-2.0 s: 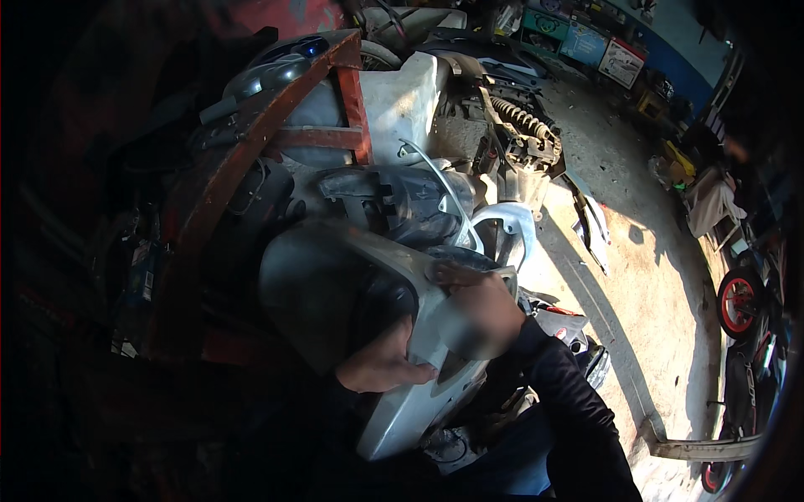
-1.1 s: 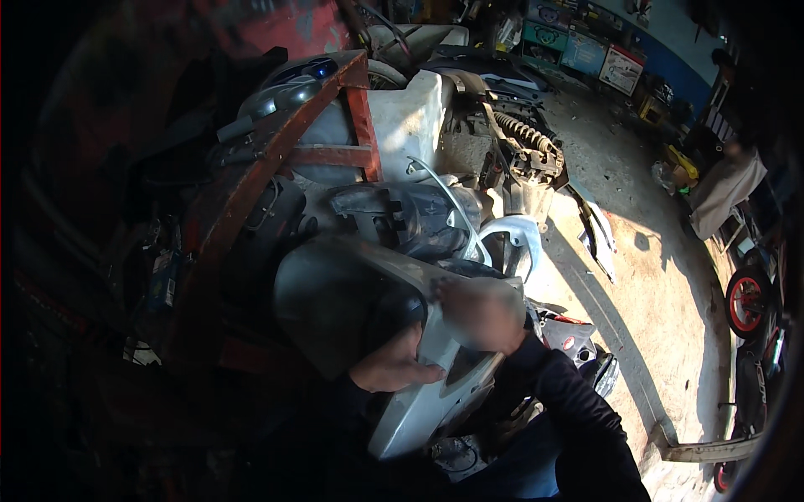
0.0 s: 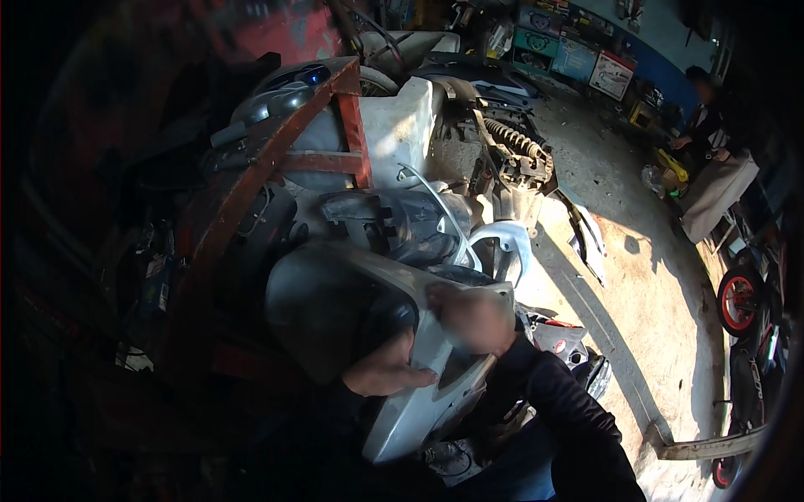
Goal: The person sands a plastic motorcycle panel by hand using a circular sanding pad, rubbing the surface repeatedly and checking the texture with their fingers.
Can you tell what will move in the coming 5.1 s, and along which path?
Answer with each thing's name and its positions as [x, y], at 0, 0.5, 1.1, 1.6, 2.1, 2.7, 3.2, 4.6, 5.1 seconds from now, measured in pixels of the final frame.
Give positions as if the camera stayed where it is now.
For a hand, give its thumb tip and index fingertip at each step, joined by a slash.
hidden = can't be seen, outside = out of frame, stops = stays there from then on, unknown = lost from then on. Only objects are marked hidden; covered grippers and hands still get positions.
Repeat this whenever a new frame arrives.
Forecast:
circular sanding pad: [436, 297] [433, 299] [454, 290] [455, 288] [463, 288] [434, 316] [438, 311] hidden [414, 289]
right hand: [448, 309]/[437, 298] [446, 313]/[431, 300] [456, 311]/[443, 299] [456, 306]/[442, 298] [465, 308]/[453, 299] [445, 332]/[430, 317] [456, 317]/[438, 311] [482, 304]/[466, 294] [428, 295]/[411, 286]

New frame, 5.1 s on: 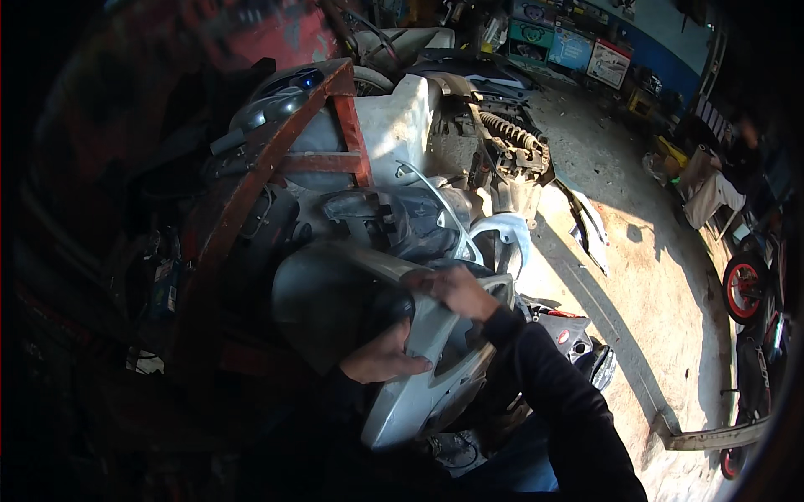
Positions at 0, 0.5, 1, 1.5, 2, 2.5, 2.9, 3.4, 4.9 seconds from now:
circular sanding pad: [417, 281] [445, 266] [459, 288] [423, 330] [398, 358] [410, 349] [453, 301] [412, 369] [454, 339]
left hand: [431, 364]/[438, 321] [431, 364]/[438, 321] [433, 356]/[442, 321] [367, 285]/[436, 302] [346, 288]/[428, 305] [354, 288]/[428, 300] [352, 290]/[432, 304] [351, 287]/[426, 296] [411, 351]/[431, 312]
right hand: [430, 287]/[414, 279] [440, 279]/[428, 273] [468, 305]/[454, 297] [446, 348]/[426, 336] [430, 366]/[413, 356] [440, 360]/[426, 352] [459, 336]/[444, 324] [432, 391]/[411, 374] [466, 363]/[458, 349]

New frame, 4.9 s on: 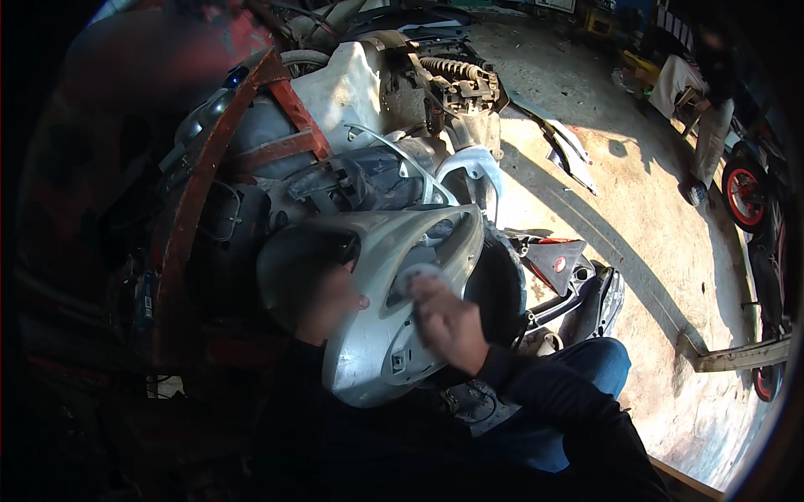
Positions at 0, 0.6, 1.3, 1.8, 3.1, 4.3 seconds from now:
circular sanding pad: [420, 281] [371, 364] [375, 344] [375, 348] [395, 313] [364, 290]
left hand: [368, 302]/[388, 258] [370, 287]/[385, 251] [373, 256]/[382, 242] [370, 242]/[377, 240] [364, 245]/[343, 228] [368, 246]/[366, 231]
right hand: [437, 305]/[427, 291] [402, 374]/[381, 354] [401, 356]/[378, 337] [399, 361]/[376, 344] [400, 351]/[374, 333] [385, 343]/[360, 325]

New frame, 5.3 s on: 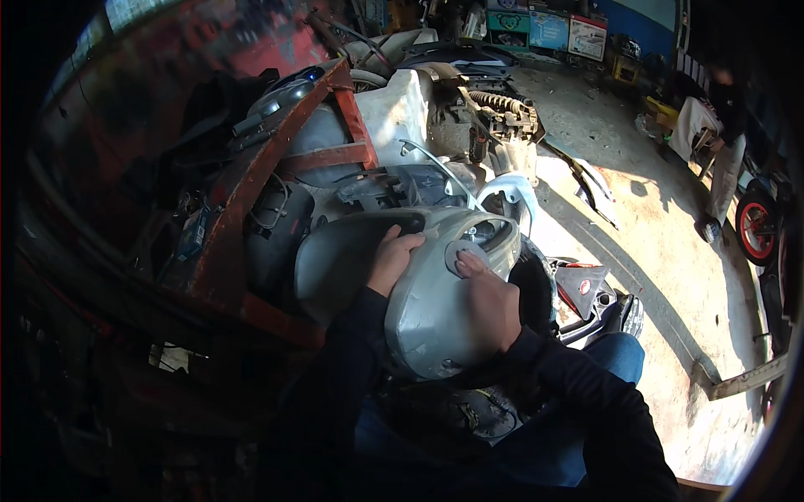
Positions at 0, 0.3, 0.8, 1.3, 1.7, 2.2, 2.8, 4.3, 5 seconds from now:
silver plastic motorcycle panel: [420, 286] [416, 288] [418, 285] [417, 285] [414, 275] [410, 280] [409, 283] [410, 301] [427, 285]
circular sanding pad: [464, 259] [464, 256] [487, 248] [466, 258] [413, 298] [402, 295] [395, 309] [400, 272] [442, 342]
left hand: [419, 233]/[400, 227] [419, 238]/[404, 229] [410, 238]/[401, 227] [421, 235]/[412, 225] [420, 231]/[417, 224] [432, 231]/[436, 225] [419, 231]/[424, 222] [438, 351]/[439, 297] [381, 272]/[416, 263]
right hand: [459, 307]/[443, 281] [476, 286]/[462, 268] [492, 261]/[481, 252] [479, 289]/[468, 267] [432, 325]/[410, 307] [428, 316]/[413, 314] [418, 317]/[408, 315] [428, 307]/[408, 292] [435, 362]/[426, 337]

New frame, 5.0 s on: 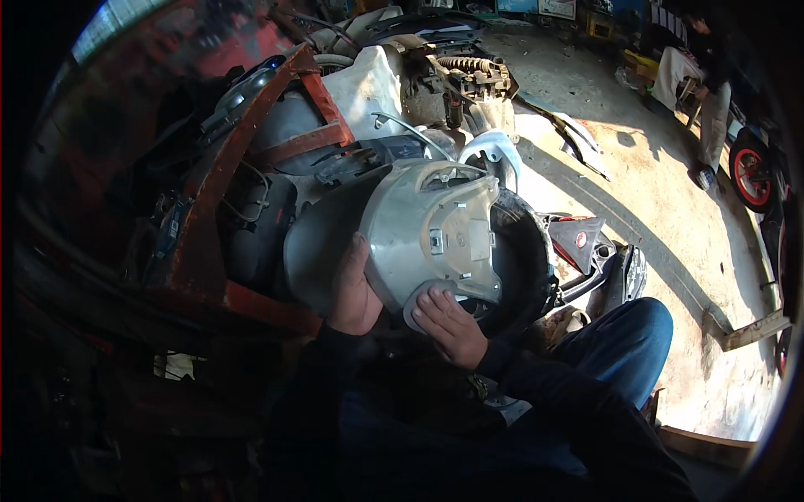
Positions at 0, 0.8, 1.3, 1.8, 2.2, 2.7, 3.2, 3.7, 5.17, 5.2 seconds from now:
silver plastic motorcycle panel: [402, 245] [398, 225] [404, 233] [409, 227] [399, 229] [395, 225] [401, 229] [399, 227] stops
circular sanding pad: [428, 305] [389, 254] [445, 285] [416, 276] [441, 277] [489, 265] [450, 307] hidden [435, 277] [425, 277]
left hand: [350, 236]/[389, 224] [338, 232]/[370, 219] [338, 227]/[373, 212] [309, 218]/[347, 206] [307, 205]/[340, 196] [309, 188]/[343, 180] [340, 210]/[336, 194] [371, 224]/[352, 204] [368, 212]/[362, 204] [368, 212]/[362, 202]
right hand: [425, 328]/[410, 301] [387, 310]/[373, 276] [420, 311]/[423, 277] [406, 308]/[411, 275] [419, 299]/[419, 271] [482, 287]/[481, 268] [433, 313]/[443, 295] [498, 296]/[498, 301] [436, 267]/[451, 283] [428, 271]/[444, 284]

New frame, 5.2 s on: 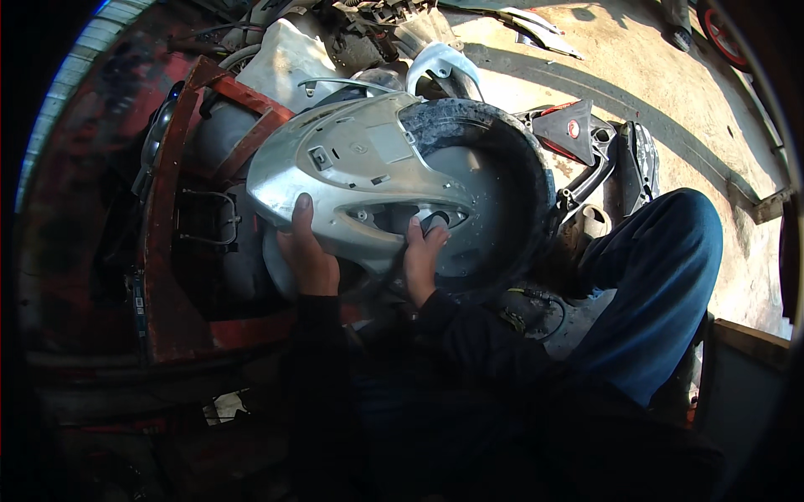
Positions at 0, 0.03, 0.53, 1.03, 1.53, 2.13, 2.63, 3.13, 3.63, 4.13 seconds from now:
silver plastic motorcycle panel: [349, 188] [344, 189] [347, 195] [343, 197] [342, 206] [347, 194] [351, 193] [340, 194] [339, 177] [334, 206]
circular sanding pad: [420, 226] [409, 230] [428, 218] [424, 225] [429, 224] [441, 207] [431, 237] hidden hidden hidden
left hand: [301, 196]/[300, 187] [300, 196]/[299, 186] [311, 189]/[299, 177] [311, 184]/[306, 175] [313, 184]/[310, 174] [319, 189]/[314, 177] [305, 203]/[298, 189] [273, 202]/[268, 185] [279, 201]/[275, 182] [269, 246]/[280, 214]
right hand: [413, 217]/[442, 225] [406, 225]/[434, 229] [414, 219]/[434, 220] [426, 215]/[425, 219] [428, 214]/[431, 219] [425, 210]/[430, 217] [440, 228]/[431, 226] [490, 151]/[490, 154] [489, 191]/[495, 194] [438, 77]/[433, 95]

